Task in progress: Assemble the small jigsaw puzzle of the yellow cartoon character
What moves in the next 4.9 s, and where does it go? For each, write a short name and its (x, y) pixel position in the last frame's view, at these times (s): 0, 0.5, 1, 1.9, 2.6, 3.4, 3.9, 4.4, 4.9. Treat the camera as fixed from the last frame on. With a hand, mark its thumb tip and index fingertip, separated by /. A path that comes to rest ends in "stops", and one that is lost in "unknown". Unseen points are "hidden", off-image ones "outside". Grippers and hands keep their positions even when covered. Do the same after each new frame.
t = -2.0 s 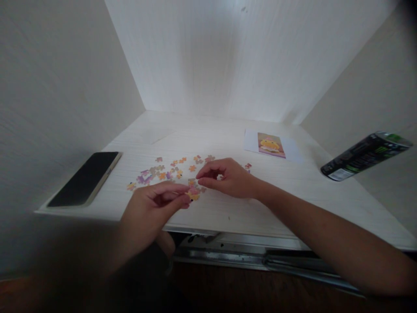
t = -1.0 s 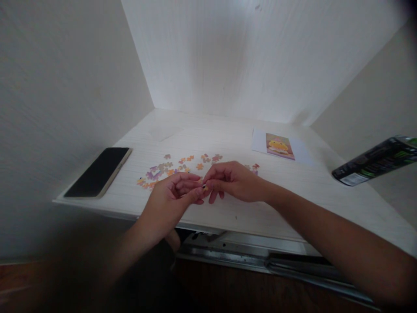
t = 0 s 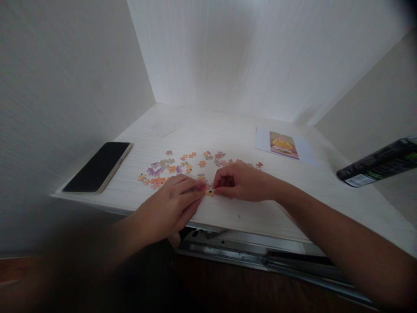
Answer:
yellow puzzle piece with black eye: (210, 191) (209, 193) (210, 195) (219, 200) stops
left hand: (200, 202)/(211, 196) (199, 203)/(211, 196) (198, 201)/(210, 194) (194, 199)/(205, 187) (154, 222)/(164, 219) unknown
right hand: (219, 193)/(217, 193) (216, 194)/(217, 195) (217, 196)/(218, 197) (232, 177)/(235, 174) (264, 201)/(257, 193) (250, 176)/(241, 170) (244, 162)/(237, 159) (244, 179)/(248, 177) (250, 171)/(247, 166)

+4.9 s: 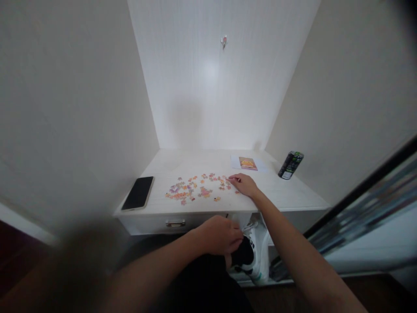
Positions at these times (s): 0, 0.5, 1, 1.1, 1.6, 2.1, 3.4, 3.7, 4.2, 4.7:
left hand: (240, 244)/(236, 243) (166, 180)/(169, 179) (205, 247)/(204, 245) (207, 252)/(204, 250) (204, 246)/(206, 246) (203, 245)/(195, 244) (200, 240)/(190, 244) (200, 239)/(191, 244) (200, 239)/(191, 244) (201, 231)/(194, 238)
right hand: (231, 180)/(230, 179) (233, 174)/(233, 178) (204, 167)/(204, 168) (197, 171)/(194, 171) (200, 175)/(198, 175) (206, 174)/(200, 173) (194, 188)/(189, 190) (191, 192)/(195, 189) (195, 192)/(192, 191) (196, 186)/(192, 185)

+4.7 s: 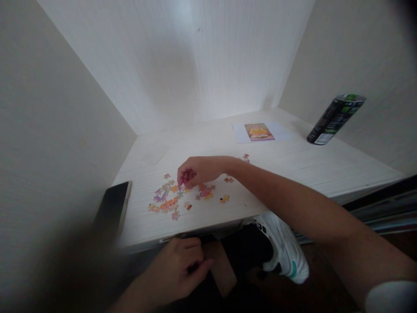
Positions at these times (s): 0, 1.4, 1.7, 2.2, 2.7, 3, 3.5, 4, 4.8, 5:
yellow puzzle piece with black eye: (224, 199) (224, 199) (224, 199) (224, 199) (224, 199) (224, 199) (224, 199) (224, 199) (215, 197) (215, 196)
small yellow puzzle piece: (184, 189) (210, 193) (208, 194) (205, 196) (207, 196) (208, 194) (208, 195) stops
left hand: (208, 259)/(198, 272) (204, 217)/(208, 202) (203, 217)/(208, 203) (203, 218)/(209, 201) (204, 221)/(210, 200) (202, 216)/(213, 199) (205, 220)/(213, 199) stops
right hand: (188, 188)/(182, 188) (214, 192)/(211, 192) (212, 195)/(210, 193) (215, 213)/(206, 202) (217, 214)/(207, 200) (218, 210)/(207, 198) (217, 214)/(208, 199) (228, 206)/(222, 195) (218, 201)/(214, 201) (219, 204)/(214, 202)

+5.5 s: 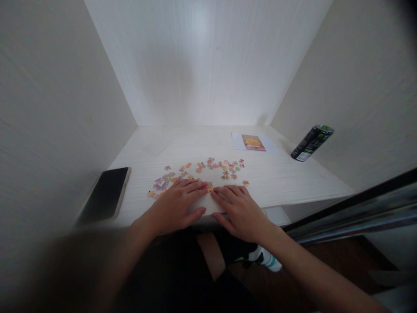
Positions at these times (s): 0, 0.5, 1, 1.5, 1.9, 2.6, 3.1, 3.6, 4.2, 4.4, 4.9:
yellow puzzle piece with black eye: (150, 194) (150, 194) (150, 194) (150, 192) (153, 193) (194, 194) (203, 192) (205, 194) (204, 193) (202, 194) (199, 195)
left hand: (204, 211)/(212, 191) (152, 182)/(159, 175) (149, 197)/(150, 188) (149, 194)/(155, 182) (152, 196)/(157, 182) (193, 198)/(194, 195) (199, 197)/(205, 195) (204, 200)/(206, 198) (204, 198)/(203, 194) (200, 197)/(203, 192) (199, 199)/(200, 185)

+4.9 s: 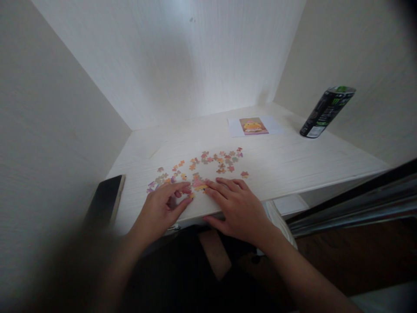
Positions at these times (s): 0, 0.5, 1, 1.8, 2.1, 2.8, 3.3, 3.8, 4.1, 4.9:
yellow-orange puzzle piece: hidden hidden hidden hidden hidden hidden (217, 159) (212, 161) (195, 166) (168, 220)
left hand: (190, 200)/(190, 185) (188, 196)/(188, 184) (191, 193)/(196, 191) (183, 203)/(187, 192) (174, 205)/(179, 199) (139, 217)/(143, 210) (136, 218)/(137, 213) (139, 218)/(142, 213) (150, 218)/(153, 213) (165, 226)/(170, 217)
right hand: (207, 219)/(205, 192) (207, 218)/(205, 192) (208, 219)/(205, 191) (206, 221)/(204, 192) (203, 224)/(203, 193) (248, 163)/(238, 159) (223, 162)/(215, 160) (218, 167)/(210, 163) (197, 167)/(195, 160) (164, 228)/(173, 222)

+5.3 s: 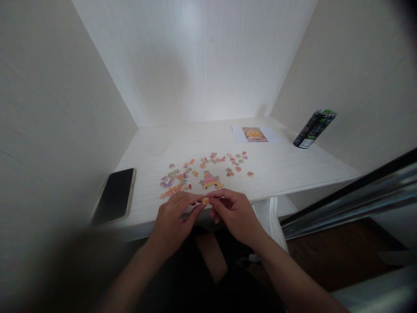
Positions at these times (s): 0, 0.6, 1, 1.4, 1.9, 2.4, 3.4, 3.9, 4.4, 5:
yellow-orange puzzle piece: (205, 201) (209, 190) (208, 188) (207, 188) (209, 190) (213, 194) (217, 183) stops
left hand: (202, 207)/(204, 198) (209, 193)/(207, 191) (207, 193)/(207, 191) (206, 194)/(206, 191) (206, 194)/(207, 194) (209, 195)/(211, 195) (213, 185)/(214, 182) (215, 187)/(216, 184) (215, 189)/(216, 189) (220, 203)/(218, 188)
right hand: (208, 200)/(203, 199) (215, 194)/(210, 192) (214, 192)/(211, 193) (213, 191)/(210, 191) (213, 193)/(210, 186) (218, 196)/(217, 187) (224, 188)/(219, 188) stops

